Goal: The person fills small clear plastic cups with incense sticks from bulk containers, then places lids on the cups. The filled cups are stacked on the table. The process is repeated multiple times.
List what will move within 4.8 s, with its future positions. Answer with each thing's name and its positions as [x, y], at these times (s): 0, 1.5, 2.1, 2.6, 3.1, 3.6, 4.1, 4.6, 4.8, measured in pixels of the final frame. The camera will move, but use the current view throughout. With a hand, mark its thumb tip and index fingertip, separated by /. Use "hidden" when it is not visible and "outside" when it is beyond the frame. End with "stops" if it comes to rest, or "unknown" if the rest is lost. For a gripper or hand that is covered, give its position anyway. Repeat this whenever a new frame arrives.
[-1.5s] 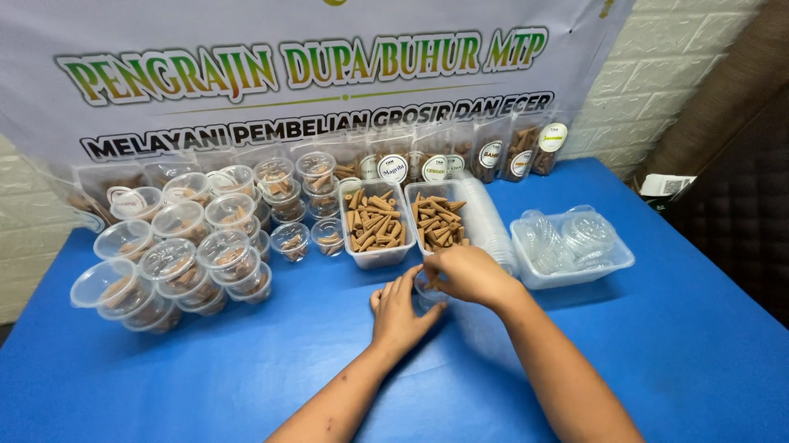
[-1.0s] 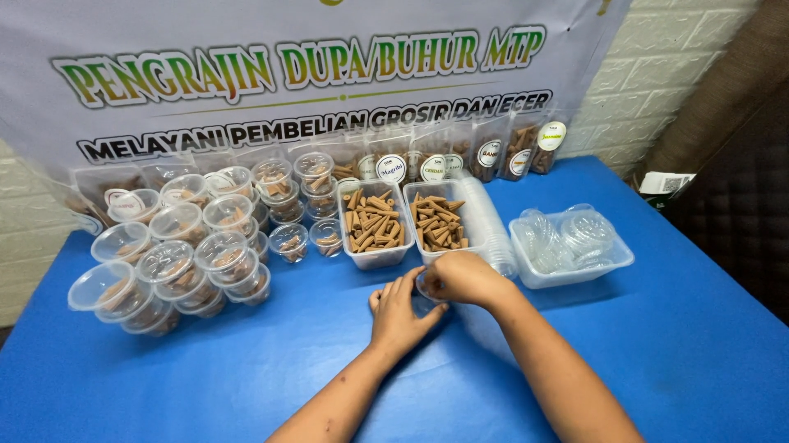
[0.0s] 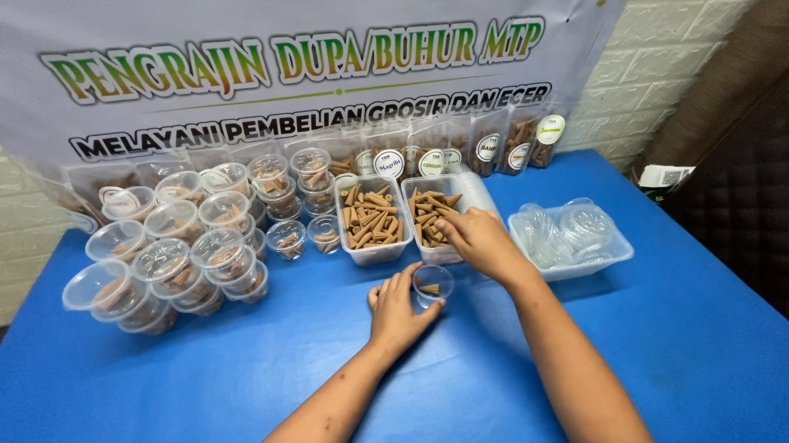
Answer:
brown incense cone: hidden [444, 243] [426, 286] stops
brown incense cone: hidden hidden hidden hidden hidden hidden hidden [448, 214] [435, 228]
right hand: [437, 220]/[452, 241] [444, 246]/[432, 233] [428, 293]/[428, 286] [427, 293]/[426, 290] [430, 293]/[426, 291] [440, 220]/[451, 222] [432, 230]/[444, 233] [454, 219]/[454, 214] [440, 229]/[436, 220]

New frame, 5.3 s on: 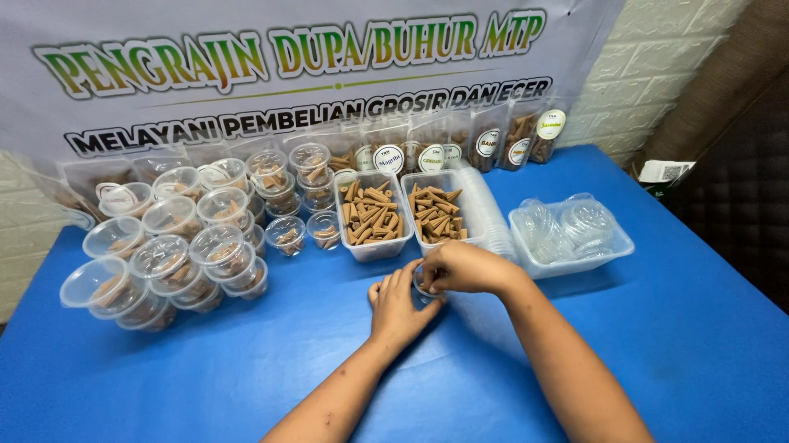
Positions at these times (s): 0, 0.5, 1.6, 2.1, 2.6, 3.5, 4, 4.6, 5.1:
small clear plastic cup: [427, 284] [425, 284] [434, 281] [434, 281] [433, 282] [426, 286] [427, 288] [437, 281] [481, 294]
brown incense cone: hidden hidden hidden [426, 233] [427, 232] [424, 282] hidden hidden hidden
left hand: [439, 302]/[422, 261] [440, 303]/[423, 261] [442, 304]/[422, 261] [441, 303]/[422, 261] [440, 303]/[422, 261] [441, 302]/[419, 267] [439, 302]/[419, 267] [440, 305]/[425, 268] [486, 317]/[474, 280]
right hand: [431, 292]/[430, 288] [439, 294]/[436, 296] [429, 222]/[433, 236] [420, 228]/[442, 258] [424, 230]/[431, 241] [430, 291]/[423, 288] [426, 287]/[423, 283] [434, 304]/[446, 257] [478, 317]/[493, 272]

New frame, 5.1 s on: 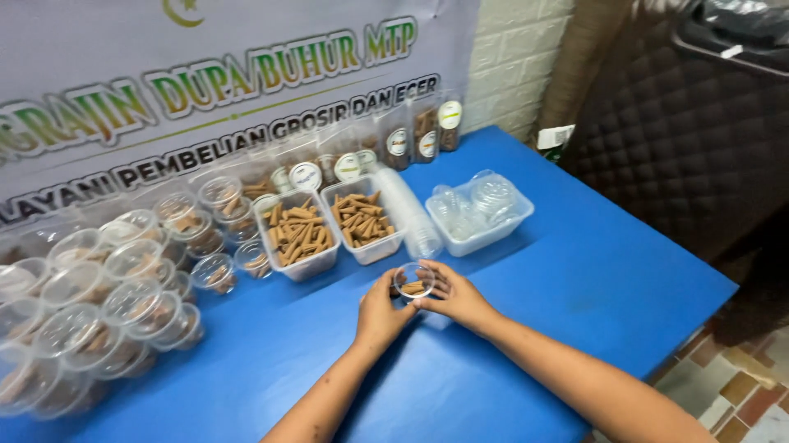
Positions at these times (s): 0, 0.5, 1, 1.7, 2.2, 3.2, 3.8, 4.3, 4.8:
small clear plastic cup: [413, 283] [475, 274] [479, 274] [479, 276] [479, 276] [346, 300] [342, 292] stops
round clear plastic lid: hidden hidden hidden [494, 192] [498, 195] [365, 271] [367, 290] [368, 302] [364, 298]
left hand: [421, 302]/[404, 272] [481, 295]/[466, 256] [486, 295]/[467, 255] [485, 296]/[467, 256] [485, 297]/[467, 257] [337, 306]/[331, 278] [359, 311]/[358, 293] [363, 315]/[350, 316] [358, 310]/[358, 303]
right hand: [415, 305]/[420, 261] [475, 299]/[484, 254] [501, 284]/[506, 237] [486, 203]/[512, 171] [490, 204]/[512, 175] [364, 301]/[372, 257] [384, 289]/[383, 287] [385, 295]/[383, 292] [383, 300]/[374, 291]

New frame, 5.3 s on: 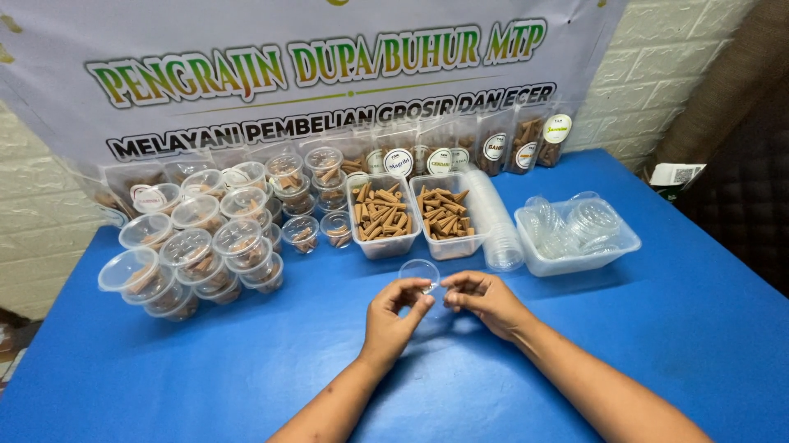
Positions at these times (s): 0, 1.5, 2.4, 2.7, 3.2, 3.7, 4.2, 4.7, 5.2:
small clear plastic cup: [419, 277] [431, 291] [443, 294] [440, 294] [439, 300] [440, 286] [439, 297] stops
left hand: [433, 298]/[430, 281] [432, 297]/[420, 270] [431, 295]/[420, 273] [430, 295]/[430, 282] [428, 295]/[431, 275] [429, 296]/[421, 272] [420, 287]/[429, 270] [428, 294]/[421, 258] [418, 290]/[427, 262]
right hand: [446, 299]/[441, 282] [445, 285]/[446, 279] [456, 275]/[448, 276] [453, 280]/[444, 272] stops

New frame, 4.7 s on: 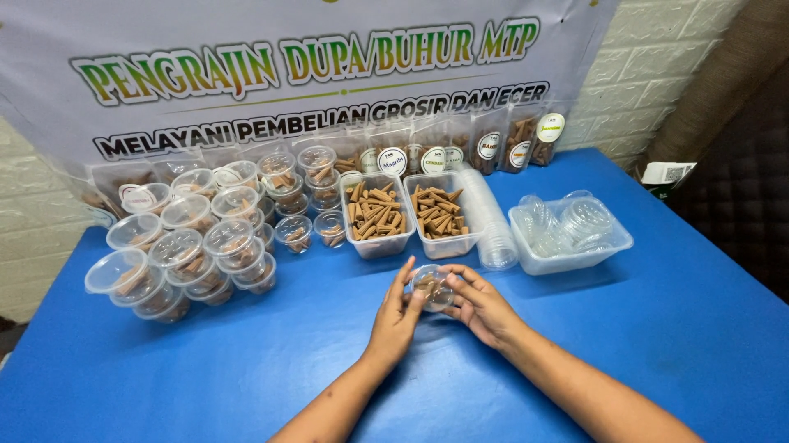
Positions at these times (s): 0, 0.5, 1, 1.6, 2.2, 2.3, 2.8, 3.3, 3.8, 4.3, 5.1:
small clear plastic cup: [432, 290] [432, 295] [432, 296] [429, 297] [432, 289] [433, 298] [433, 301] [437, 292] [431, 293] [430, 287] [363, 229]
round clear plastic lid: [432, 287] [432, 291] [432, 294] [429, 294] [432, 286] [433, 296] [433, 298] [437, 288] [431, 289] [430, 284] [363, 224]
left hand: [422, 293]/[415, 257] [412, 289]/[421, 260] [411, 285]/[421, 267] [408, 286]/[416, 274] [423, 296]/[415, 273] [417, 292]/[424, 274] [415, 289]/[428, 270] [420, 294]/[424, 266] [422, 295]/[420, 265] [420, 292]/[415, 263] [358, 247]/[334, 231]
right hand: [445, 274]/[437, 268] [447, 277]/[436, 267] [442, 281]/[429, 271] [446, 277]/[431, 271] [447, 277]/[436, 268] [447, 279]/[438, 275] [445, 278]/[438, 275] [449, 274]/[440, 270] [450, 275]/[442, 272] [451, 274]/[442, 268] [389, 234]/[382, 209]

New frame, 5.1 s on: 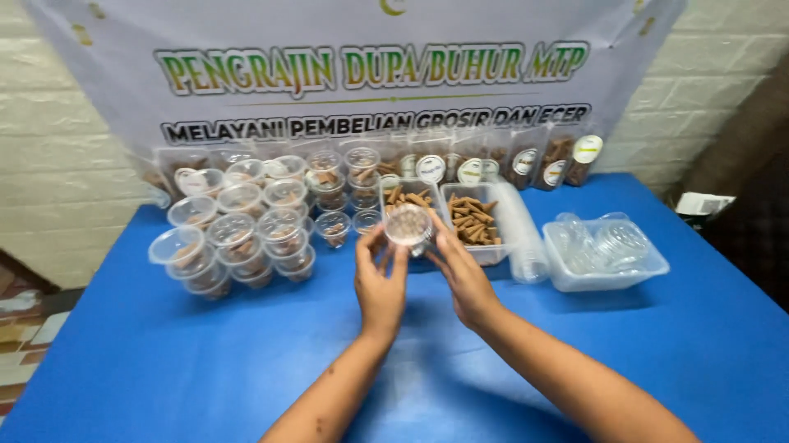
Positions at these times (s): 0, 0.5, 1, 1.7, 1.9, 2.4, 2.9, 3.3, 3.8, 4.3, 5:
small clear plastic cup: [408, 229] [336, 208] [331, 211] stops
round clear plastic lid: [408, 224] [335, 200] [330, 204] stops
small clear plastic cup: hidden hidden hidden hidden hidden hidden [530, 269] [530, 269] [536, 269] [536, 292] [468, 281]
left hand: [404, 246]/[381, 229] [340, 245]/[312, 207] [346, 246]/[315, 215] [348, 241]/[313, 214] [347, 242]/[312, 214] [370, 249]/[335, 217] [499, 300]/[494, 266] [519, 294]/[511, 263] [526, 305]/[531, 261] [550, 314]/[528, 265] [481, 298]/[456, 256]
right hand: [437, 235]/[429, 212] [368, 195]/[355, 193] [362, 196]/[349, 201] [362, 197]/[350, 204] [363, 198]/[351, 204] [387, 204]/[369, 202] [537, 279]/[535, 262] [549, 262]/[546, 261] [552, 264]/[553, 267] [589, 254]/[585, 259] [464, 216]/[462, 229]

